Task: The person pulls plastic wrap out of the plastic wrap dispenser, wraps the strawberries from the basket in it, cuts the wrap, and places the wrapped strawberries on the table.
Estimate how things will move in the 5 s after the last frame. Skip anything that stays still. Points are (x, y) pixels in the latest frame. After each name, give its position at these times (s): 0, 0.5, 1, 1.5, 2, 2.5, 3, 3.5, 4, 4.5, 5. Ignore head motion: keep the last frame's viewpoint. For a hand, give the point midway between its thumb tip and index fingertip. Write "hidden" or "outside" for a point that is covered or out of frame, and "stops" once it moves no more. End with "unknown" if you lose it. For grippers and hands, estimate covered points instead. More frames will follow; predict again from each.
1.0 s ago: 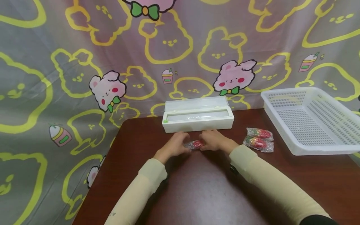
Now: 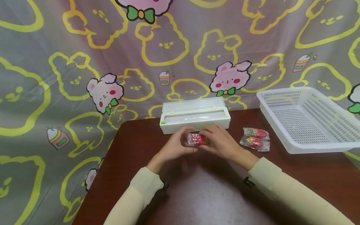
red strawberry in plastic wrap: (198, 139) (199, 138) (200, 141) (198, 138) (200, 142) (203, 144) (203, 146) (203, 147) (203, 148) (203, 150) (204, 151)
left hand: (196, 140) (198, 138) (200, 142) (195, 141) (199, 144) (201, 145) (201, 147) (202, 147) (201, 146) (204, 152) (204, 153)
right hand: (199, 142) (200, 140) (202, 141) (208, 136) (206, 142) (205, 142) (203, 150) (201, 148) (204, 150) stops

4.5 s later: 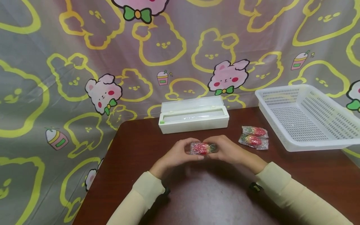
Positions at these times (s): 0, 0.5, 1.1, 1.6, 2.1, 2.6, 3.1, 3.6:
red strawberry in plastic wrap: (202, 149) (203, 150) (202, 150) (201, 150) (200, 152) (201, 151) (206, 152) (233, 147)
left hand: (202, 151) (202, 152) (202, 152) (200, 150) (200, 152) (201, 151) (204, 152) (186, 147)
right hand: (204, 151) (204, 151) (203, 150) (205, 150) (205, 152) (203, 154) (206, 155) (234, 150)

